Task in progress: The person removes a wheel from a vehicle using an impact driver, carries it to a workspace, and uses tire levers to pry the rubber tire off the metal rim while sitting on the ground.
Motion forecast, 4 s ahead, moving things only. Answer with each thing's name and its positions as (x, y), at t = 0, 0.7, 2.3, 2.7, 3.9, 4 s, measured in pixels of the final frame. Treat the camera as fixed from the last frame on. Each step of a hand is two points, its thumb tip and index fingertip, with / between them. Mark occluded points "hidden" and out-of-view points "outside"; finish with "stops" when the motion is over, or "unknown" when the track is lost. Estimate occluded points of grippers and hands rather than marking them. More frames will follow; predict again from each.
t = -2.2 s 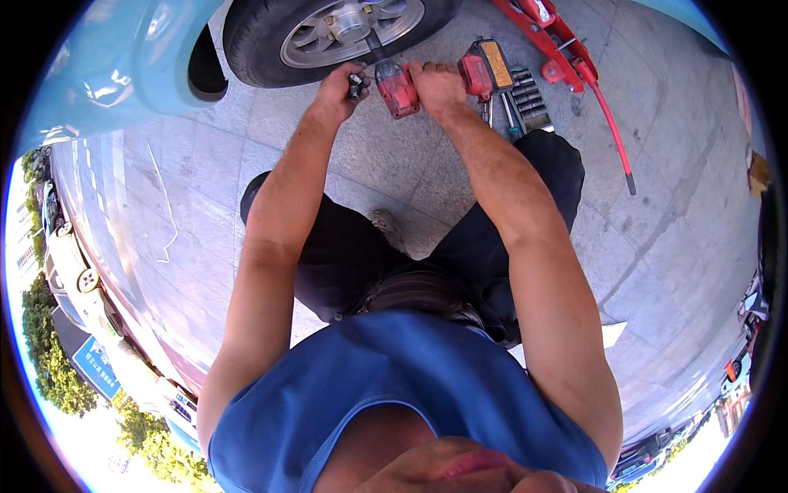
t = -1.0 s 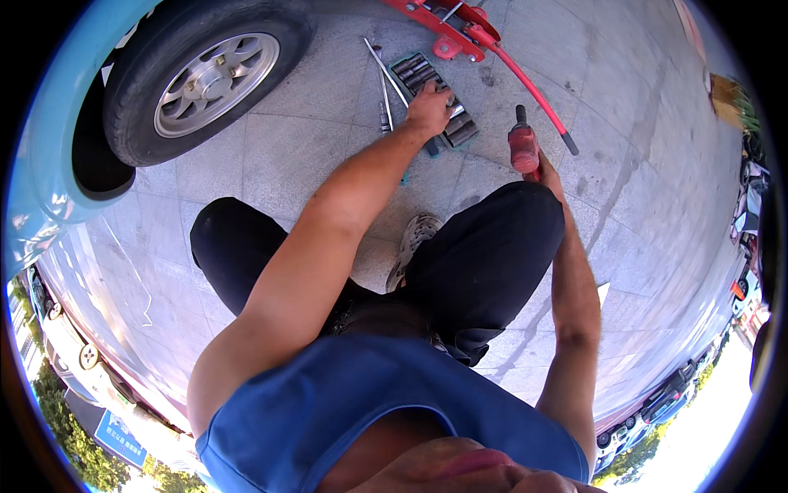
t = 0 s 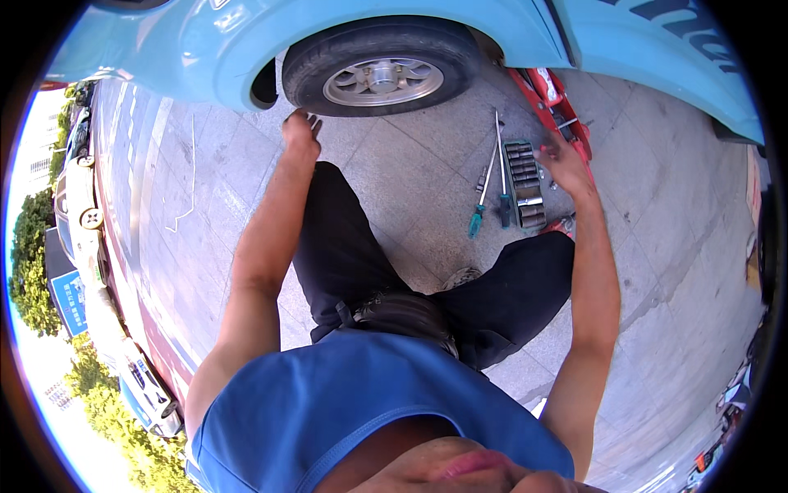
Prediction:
wheel with black tire and silver rim: (382, 74) (390, 165) (450, 213) (505, 352) hidden hidden
tire lever with teal handle: (485, 187) hidden (568, 334) (620, 468) hidden hidden
tire lever with teal handle: (502, 170) hidden (555, 328) (596, 451) hidden hidden
left hand: (302, 110)/(305, 106) (299, 153)/(323, 160) (414, 225)/(385, 164) (472, 404)/(526, 303) unknown
right hand: (537, 155)/(549, 134) (463, 169)/(489, 160) (548, 352)/(553, 331) outside/(594, 483) unknown

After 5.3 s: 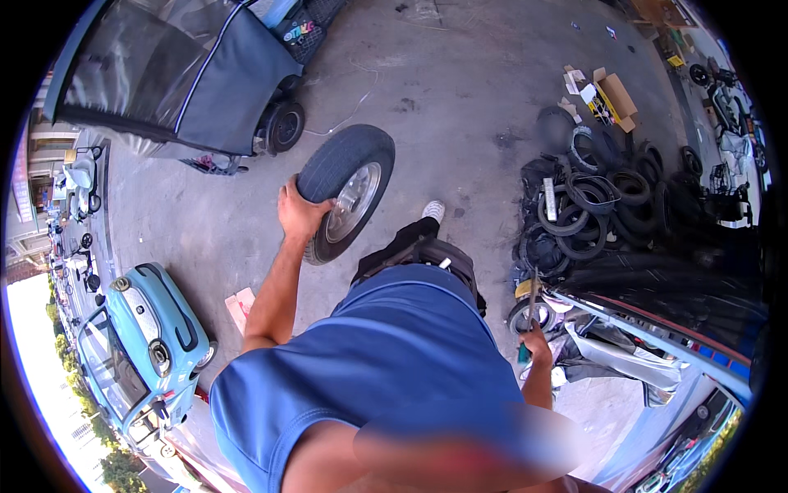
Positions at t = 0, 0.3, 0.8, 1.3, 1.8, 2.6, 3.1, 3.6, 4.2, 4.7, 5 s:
wheel with black tire and silver rim: (348, 195) (424, 70) outside (545, 8) (536, 12) stops
tire lever with teal handle: (531, 308) (568, 220) (595, 92) (578, 64) (620, 77) (684, 100) (712, 123) hidden (743, 127) hidden hidden
tire lever with teal handle: (534, 308) (571, 220) (598, 93) (580, 65) (623, 78) (685, 101) (713, 124) hidden (743, 129) hidden hidden
small dark socket: hidden hidden hidden hidden hidden hidden (708, 83) (736, 139) (752, 194) hidden hidden
left hand: (333, 201)/(296, 175) (406, 57)/(370, 40) outside outside outside (627, 9)/(620, 7) (711, 85)/(708, 86) unknown
right hand: (522, 338)/(529, 319) (518, 288)/(519, 279) (596, 101)/(595, 103) (583, 48)/(587, 67) (631, 68)/(630, 82) (686, 97)/(684, 102) (714, 120)/(712, 124) (742, 140)/(742, 144) (752, 191)/(751, 193) unknown

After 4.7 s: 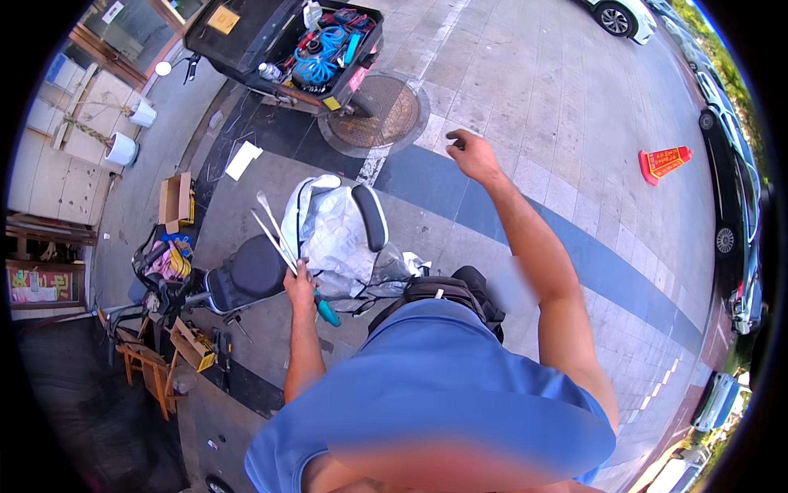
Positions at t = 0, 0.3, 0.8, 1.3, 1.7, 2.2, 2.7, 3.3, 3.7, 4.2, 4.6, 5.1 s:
tire lever with teal handle: (288, 261) (294, 249) (347, 258) (388, 255) (387, 263) (390, 376) (363, 486) outside outside outside outside (216, 487)
tire lever with teal handle: (291, 254) (298, 244) (347, 240) (387, 237) (386, 247) (388, 370) (356, 485) outside outside outside outside (215, 485)
small black tray of hand tools: (348, 54) (348, 54) (348, 54) (347, 33) (339, 41) (404, 328) (371, 451) (268, 490) (226, 491) (197, 478) (197, 482) (206, 472)
long flat teal packet: (352, 48) (352, 48) (352, 48) (347, 30) (335, 40) (412, 336) (380, 452) (278, 490) (231, 491) (198, 477) (199, 481) (207, 471)
small dark socket: (457, 139) (380, 44) hidden hidden hidden hidden hidden hidden hidden hidden hidden hidden
left hand: (300, 261)/(307, 262) (308, 248)/(314, 249) (362, 250)/(369, 253) (400, 249)/(405, 250) (397, 254)/(399, 255) (403, 371)/(407, 364) (374, 472)/(377, 467) outside outside outside outside (220, 484)/(221, 484)
right hand: (448, 146)/(448, 135) (381, 47)/(382, 44) (354, 38)/(356, 41) (349, 17)/(351, 16) (358, 25)/(362, 23) (395, 282)/(393, 274) (350, 445)/(349, 439) (255, 483)/(258, 480) (219, 480)/(223, 476) (191, 471)/(196, 467) (194, 477)/(197, 474) (202, 468)/(204, 465)

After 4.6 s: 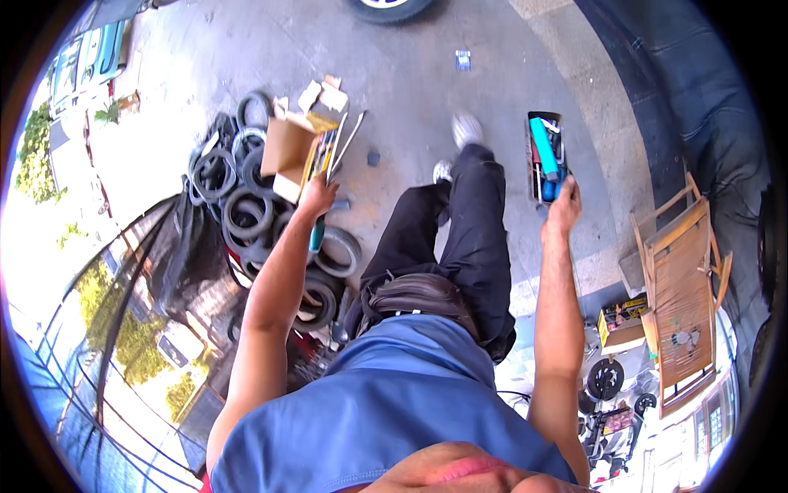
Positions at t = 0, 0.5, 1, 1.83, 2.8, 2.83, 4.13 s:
tire lever with teal handle: (329, 170) (433, 16) outside stops
tire lever with teal handle: (335, 170) (438, 15) (475, 6) stops
small black tray of hand tools: (547, 158) (494, 23) (500, 16) (495, 8) stops
long flat teal packet: (543, 145) (487, 12) outside stops
left hand: (339, 190)/(331, 186) (436, 34)/(432, 26) (453, 25)/(450, 17) outside outside outside outside
right hand: (570, 181)/(563, 178) (513, 31)/(515, 36) (518, 25)/(526, 25) (509, 8)/(512, 1) (511, 6)/outside (511, 6)/outside outside

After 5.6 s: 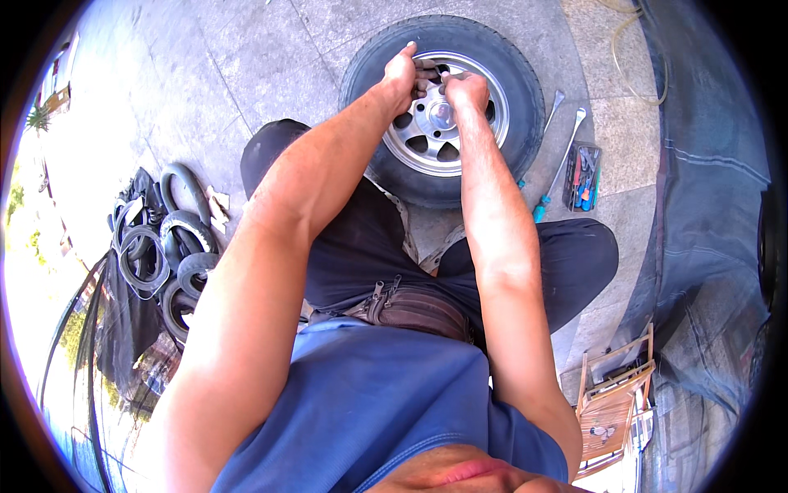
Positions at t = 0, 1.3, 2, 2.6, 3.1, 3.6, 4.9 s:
left hand: (412, 48)/(436, 66) (420, 49)/(438, 66) (446, 76)/(428, 73) (425, 67)/(420, 60) (431, 69)/(443, 66) (431, 78)/(443, 72) (427, 80)/(443, 73)

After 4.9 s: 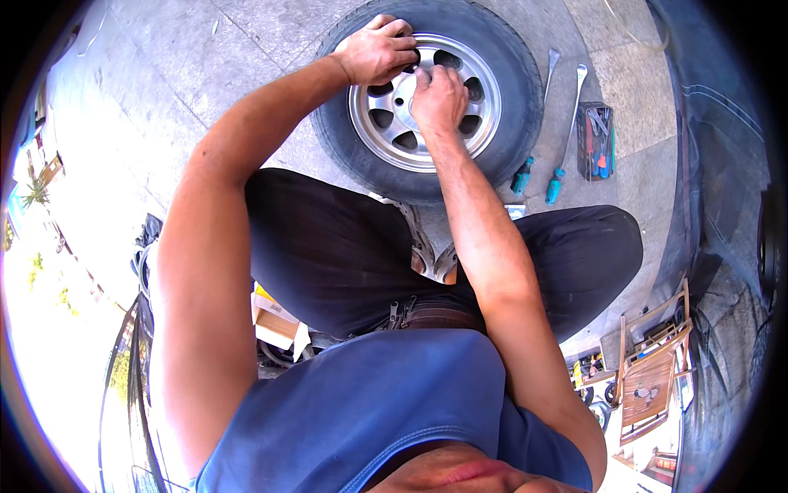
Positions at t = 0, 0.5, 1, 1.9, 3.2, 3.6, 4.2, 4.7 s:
tire lever with teal handle: (542, 117) (542, 117) (542, 117) (542, 117) (542, 117) (553, 131) (667, 149) (650, 73)
small metal valve tool: (415, 70) (416, 70) (416, 70) (417, 70) (590, 78) (576, 70) stops
left hand: (400, 68)/(415, 56) (401, 67)/(417, 57) (400, 68)/(416, 56) (402, 68)/(415, 49) (565, 61)/(561, 53) (540, 16)/outside (495, 62)/(497, 11) (490, 69)/(488, 17)
right hand: (417, 71)/(429, 76) (417, 78)/(430, 76) (415, 78)/(428, 78) (412, 77)/(430, 72) (570, 70)/(574, 70) (535, 136)/(541, 136) (642, 209)/(644, 168) (655, 134)/(647, 108)

